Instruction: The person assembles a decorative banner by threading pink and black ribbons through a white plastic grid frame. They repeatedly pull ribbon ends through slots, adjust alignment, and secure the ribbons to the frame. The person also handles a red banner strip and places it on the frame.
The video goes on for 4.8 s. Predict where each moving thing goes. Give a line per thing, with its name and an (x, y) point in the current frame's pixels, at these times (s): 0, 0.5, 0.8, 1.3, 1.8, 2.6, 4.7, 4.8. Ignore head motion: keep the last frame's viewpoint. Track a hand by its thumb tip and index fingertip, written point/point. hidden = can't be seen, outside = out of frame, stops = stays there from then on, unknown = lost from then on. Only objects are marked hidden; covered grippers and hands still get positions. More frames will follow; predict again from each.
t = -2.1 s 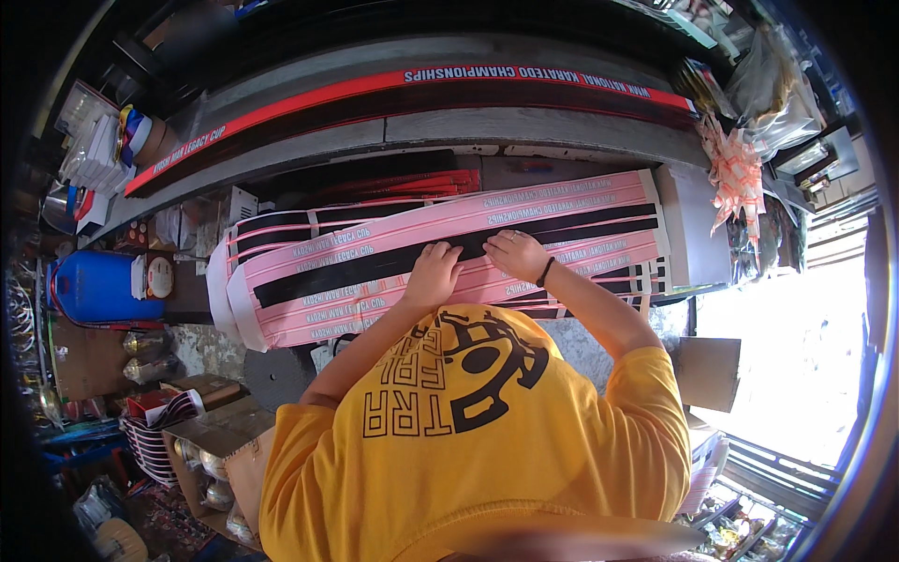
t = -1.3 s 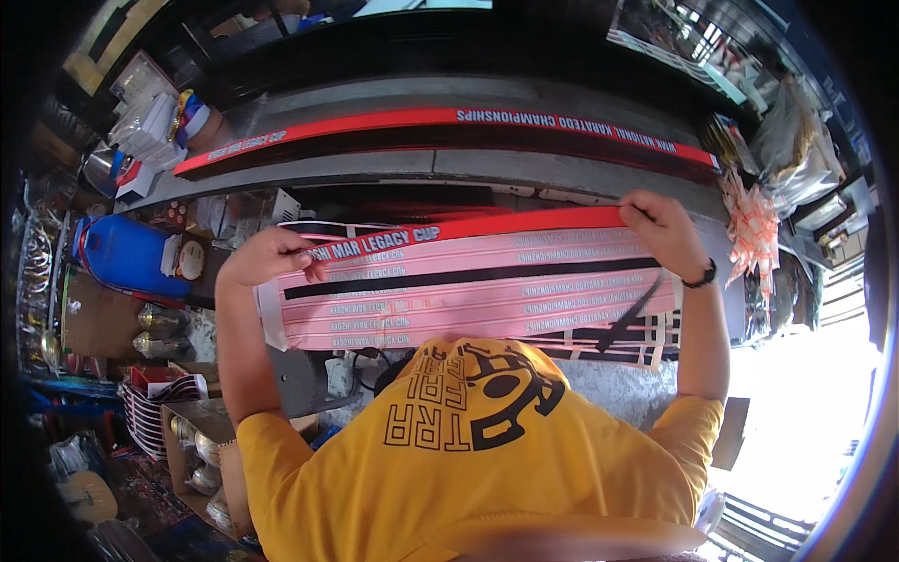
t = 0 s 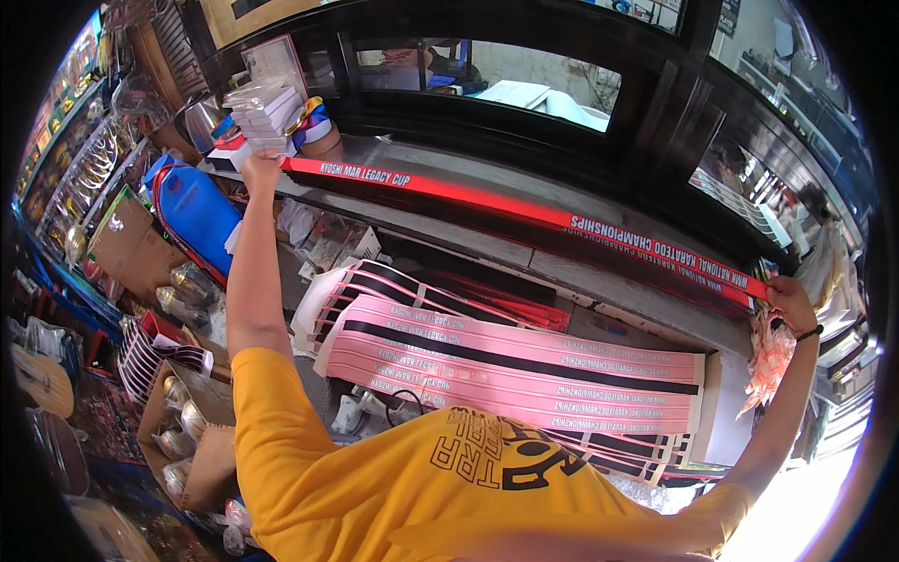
red printed ribbon with black back: (503, 202) (504, 209) (500, 211) (511, 217) (515, 216) (517, 215) (506, 209) (506, 209)
red printed ribbon with black back: (508, 361) (508, 361) (508, 361) (508, 361) (508, 361) (508, 361) (524, 371) (524, 371)
left hand: (282, 156)/(274, 153) (288, 160)/(277, 149) (286, 160)/(277, 149) (275, 162)/(271, 149) (291, 138)/(289, 123) (465, 218)/(476, 192) (508, 385)/(516, 364) (509, 386)/(517, 365)
right hand: (767, 288)/(765, 291) (765, 286)/(764, 282) (754, 290)/(753, 285) (742, 289)/(742, 285) (734, 284)/(740, 268) (652, 280)/(645, 237) (552, 384)/(551, 371) (553, 384)/(551, 371)

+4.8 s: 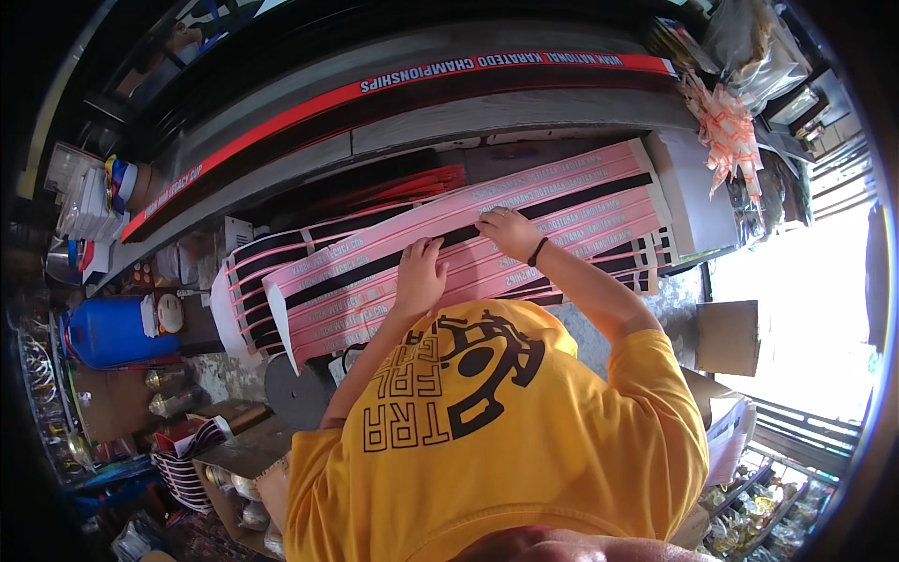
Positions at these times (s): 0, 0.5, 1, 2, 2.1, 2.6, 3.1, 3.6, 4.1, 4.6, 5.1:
red printed ribbon with black back: (458, 236) (446, 216) (494, 111) (304, 87) (305, 90) (306, 96) (305, 106) (330, 101) (326, 104) (329, 101) (331, 99)
left hand: (445, 264)/(439, 239) (413, 237)/(411, 228) (212, 266)/(225, 268) (116, 217)/(115, 223) (118, 215)/(116, 221) (123, 218)/(123, 224) (136, 221)/(129, 228) (124, 227)/(117, 219) (123, 227)/(117, 219) (123, 230)/(120, 223) (116, 212)/(109, 202)
right hand: (489, 236)/(480, 225) (491, 202)/(484, 191) (621, 84)/(611, 83) (696, 44)/(689, 45) (693, 45)/(688, 46) (686, 46)/(682, 38) (680, 47)/(677, 37) (658, 62)/(655, 58) (666, 50)/(656, 44) (665, 47)/(659, 39) (640, 62)/(628, 30)

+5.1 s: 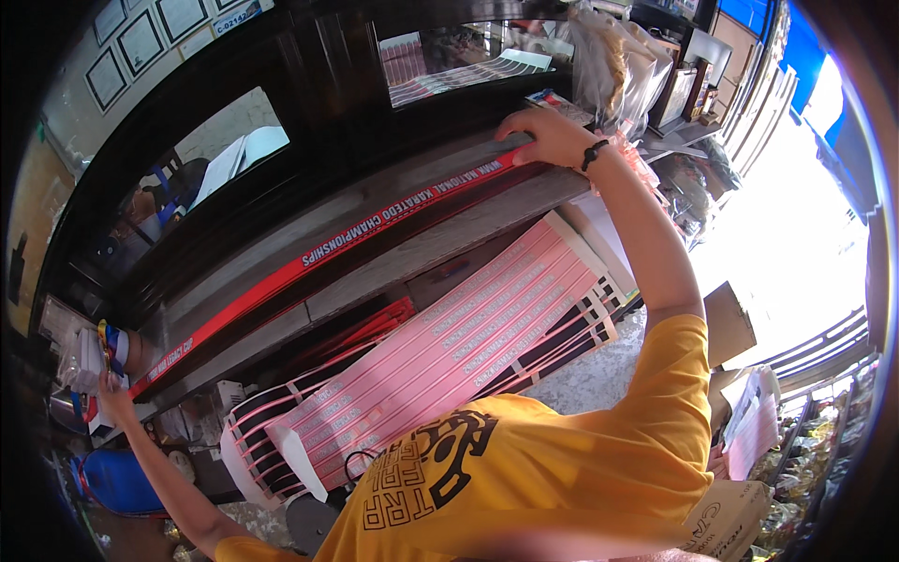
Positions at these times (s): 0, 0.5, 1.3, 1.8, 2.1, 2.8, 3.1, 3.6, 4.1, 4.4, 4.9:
pink printed transfer paper sheet: (438, 346) (438, 346) (438, 346) (438, 346) (438, 346) (434, 357) (439, 343) (466, 318) (497, 300) (496, 301) (509, 286)
left hand: (114, 375)/(106, 364) (156, 350)/(148, 327) (257, 403)/(249, 376) (330, 460)/(321, 438) (363, 458)/(349, 429) (319, 479)/(303, 482) (332, 440)/(332, 443) (387, 397)/(360, 386) (454, 371)/(404, 363) (450, 370)/(417, 358) (478, 346)/(447, 338)
right hand: (520, 157)/(501, 132) (520, 180)/(487, 159) (515, 177)/(481, 167) (499, 185)/(465, 169) (489, 177)/(453, 157) (476, 388)/(463, 380) (431, 451)/(405, 413) (522, 304)/(523, 284) (548, 293)/(568, 261) (487, 345)/(483, 317) (527, 333)/(520, 327)

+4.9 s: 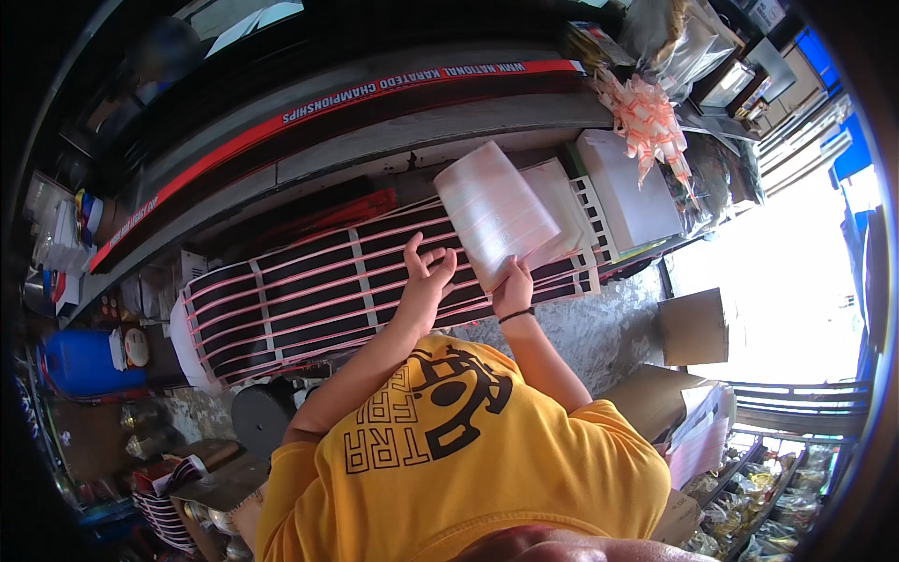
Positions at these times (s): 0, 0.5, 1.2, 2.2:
pink printed transfer paper sheet: (503, 215) (476, 244) (445, 238) (497, 361)
left hand: (452, 253)/(423, 239) (447, 269)/(440, 254) (439, 259)/(444, 250) (466, 388)/(463, 349)
right hand: (508, 259)/(503, 251) (471, 308)/(494, 264) (467, 307)/(486, 270) (514, 416)/(529, 401)

